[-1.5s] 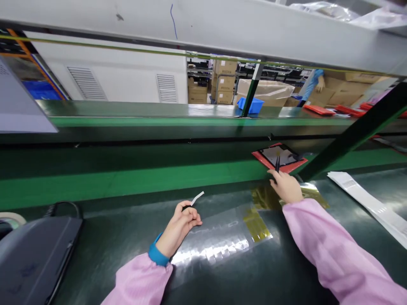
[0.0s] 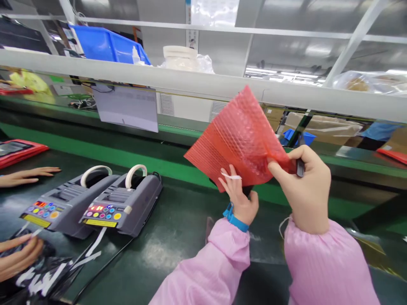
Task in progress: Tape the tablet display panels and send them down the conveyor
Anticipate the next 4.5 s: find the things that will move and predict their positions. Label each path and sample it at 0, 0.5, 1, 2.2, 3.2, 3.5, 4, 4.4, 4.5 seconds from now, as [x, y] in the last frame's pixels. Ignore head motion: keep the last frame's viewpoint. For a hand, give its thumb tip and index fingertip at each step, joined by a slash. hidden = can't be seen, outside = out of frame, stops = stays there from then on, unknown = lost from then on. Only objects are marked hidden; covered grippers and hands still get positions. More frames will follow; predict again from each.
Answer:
tablet display panel: hidden [232, 185] [243, 223] [235, 210] [233, 201] [233, 202] stops
red bubble wrap sleeve: [238, 142] [211, 170] [219, 199] [240, 231] stops
black tweezers: [300, 168] hidden hidden [288, 220] [267, 237] [266, 244] stops
white tape strip: [233, 177] [187, 177] [192, 187] [188, 189] [228, 220] [229, 213] [229, 210] stops
small yellow tape piece: hidden hidden hidden [290, 201] [241, 234] [237, 241] stops
left hand: [257, 190]/[230, 165] [218, 186]/[194, 171] [220, 202]/[197, 190] [207, 214]/[198, 191] [228, 247]/[234, 215] [227, 244]/[231, 212] stops

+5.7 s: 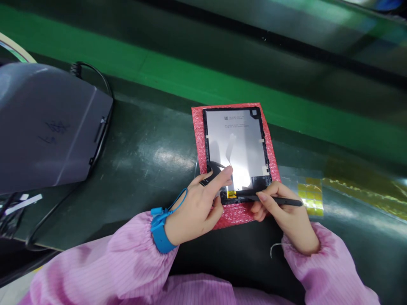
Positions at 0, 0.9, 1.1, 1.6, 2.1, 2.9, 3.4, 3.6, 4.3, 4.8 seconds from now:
tablet display panel: [237, 153] [237, 153] [238, 153] [235, 159] [233, 163] stops
black tweezers: [270, 199] [272, 200] [303, 194] [307, 183] [291, 188] [289, 196] [295, 170] [264, 168] [239, 148] [242, 133]
white tape strip: [230, 150] [255, 175] [255, 169] [258, 172] [244, 184] [238, 180] [253, 173] [233, 171] [219, 152] [218, 154]
left hand: [218, 196]/[233, 164] [218, 203]/[248, 184] [218, 202]/[246, 181] [213, 205]/[246, 184] [226, 203]/[238, 188] [225, 195]/[231, 187] [222, 189]/[230, 175] [218, 179]/[224, 164] [195, 162]/[218, 154] [198, 163]/[219, 163]
right hand: [258, 195]/[262, 203] [260, 192]/[263, 201] [288, 186]/[284, 189] [261, 181]/[289, 181] [248, 193]/[275, 183] [247, 187]/[279, 194] [255, 175]/[286, 177] [232, 175]/[259, 167] [215, 155]/[236, 153] [214, 154]/[234, 151]

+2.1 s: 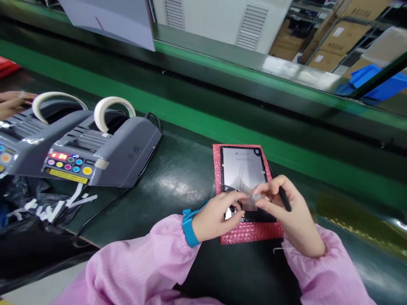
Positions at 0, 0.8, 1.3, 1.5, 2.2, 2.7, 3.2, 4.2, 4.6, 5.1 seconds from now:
tablet display panel: [245, 180] [245, 180] [245, 180] [245, 180] [245, 180] [245, 180] [245, 180] [258, 140] [259, 120] [259, 120]
red bubble wrap sleeve: [246, 193] [246, 193] [246, 193] [246, 193] [246, 193] [246, 193] [246, 193] [257, 153] [253, 126] [253, 126]
black tweezers: [284, 197] [283, 204] [287, 189] [268, 188] [249, 173] [251, 163] [270, 159] [298, 135] [325, 148] [344, 244]
white tape strip: [254, 197] [249, 194] [260, 190] [245, 190] [233, 176] [232, 178] [236, 183] [236, 183] hidden hidden
left hand: [240, 213]/[249, 201] [239, 205]/[243, 200] [235, 206]/[241, 196] [232, 197]/[237, 186] [214, 182]/[232, 178] [216, 183]/[232, 186] [228, 201]/[241, 203] [232, 229]/[245, 206] [230, 228]/[240, 209] [259, 252]/[271, 239]
right hand: [257, 199]/[275, 196] [256, 196]/[278, 203] [261, 190]/[283, 194] [245, 190]/[264, 188] [231, 177]/[247, 178] [230, 177]/[245, 176] [248, 160]/[263, 162] [278, 131]/[298, 135] [317, 134]/[310, 143] [324, 227]/[319, 226]

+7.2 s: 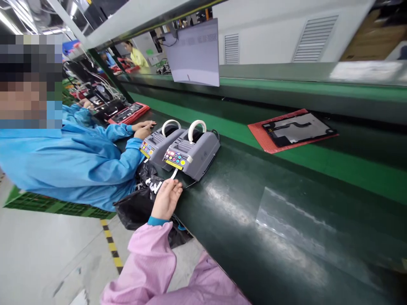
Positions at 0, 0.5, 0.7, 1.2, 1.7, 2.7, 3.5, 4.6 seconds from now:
tablet display panel: [298, 129] [298, 129] [298, 129] [297, 112] [156, 110] stops
red bubble wrap sleeve: [288, 132] [288, 132] [288, 132] [276, 121] [158, 117] stops
black tweezers: outside outside outside outside outside [400, 248] [377, 221] [362, 208]
white tape strip: [174, 174] [251, 178] [269, 147] [270, 142] [299, 162] [265, 143] [273, 143] [277, 148]
small yellow tape piece: [391, 254] [379, 255] [365, 249] [360, 239] [382, 238] hidden [331, 198] [336, 194]
left hand: [175, 178]/[174, 183] [239, 195]/[244, 181] [253, 163]/[260, 148] [260, 150]/[264, 141] [279, 168]/[291, 159] [266, 164]/[261, 150] [273, 163]/[271, 151] [272, 161]/[274, 156]

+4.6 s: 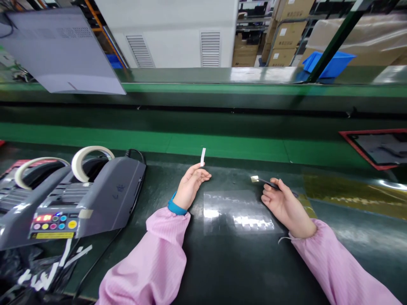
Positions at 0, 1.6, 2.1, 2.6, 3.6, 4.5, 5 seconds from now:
tablet display panel: [384, 148] hidden hidden [228, 169] [223, 198] stops
red bubble wrap sleeve: [378, 150] [315, 132] [241, 132] [233, 186] [229, 204] stops
black tweezers: [270, 184] [339, 130] hidden hidden [279, 245] [256, 252] [256, 251]
white tape strip: [203, 157] [191, 147] [295, 200] [173, 166] [206, 230] [221, 223] [222, 223]
small yellow tape piece: [254, 179] hidden hidden hidden [243, 229] [224, 232] [223, 232]
left hand: [202, 171]/[203, 165] [210, 173]/[197, 153] [278, 185]/[289, 183] [212, 192]/[187, 158] [208, 242]/[217, 221] [209, 241]/[216, 213] [209, 239]/[213, 214]
right hand: [277, 179]/[272, 182] [326, 139]/[327, 142] [379, 107]/outside outside [266, 236]/[269, 240] [238, 243]/[244, 249] [238, 243]/[243, 249]

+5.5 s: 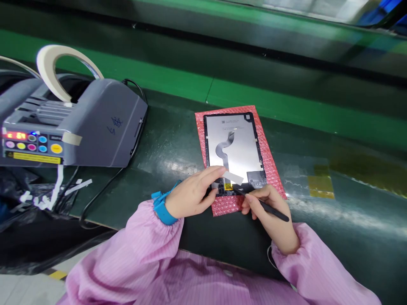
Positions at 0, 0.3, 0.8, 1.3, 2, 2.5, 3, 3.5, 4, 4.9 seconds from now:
tablet display panel: [233, 152] [233, 152] [233, 152] [233, 152] [233, 152] [233, 152] [233, 152] [236, 152] [275, 73] [269, 70]
red bubble wrap sleeve: [238, 161] [238, 161] [238, 161] [238, 161] [238, 161] [238, 161] [238, 161] [238, 163] [275, 78] [264, 77]
black tweezers: [265, 206] [263, 205] [264, 206] [293, 198] [246, 147] [237, 148] [240, 128] [268, 133] [296, 150] [354, 186]
white tape strip: [233, 177] [233, 177] [237, 182] [244, 182] [224, 152] [220, 156] [218, 153] [216, 150] [216, 150] hidden
left hand: [214, 190]/[228, 164] [214, 190]/[230, 171] [213, 191]/[232, 169] [215, 194]/[238, 178] [208, 179]/[223, 174] [210, 175]/[220, 164] [215, 177]/[218, 159] [218, 177]/[215, 153] [219, 183]/[230, 169] [249, 204]/[266, 197]
right hand: [246, 197]/[250, 202] [244, 196]/[248, 203] [245, 196]/[249, 203] [269, 185]/[267, 181] [222, 151]/[243, 150] [215, 152]/[233, 151] [222, 133]/[238, 132] [248, 139]/[267, 135] [296, 68]/[326, 62] [332, 173]/[328, 180]

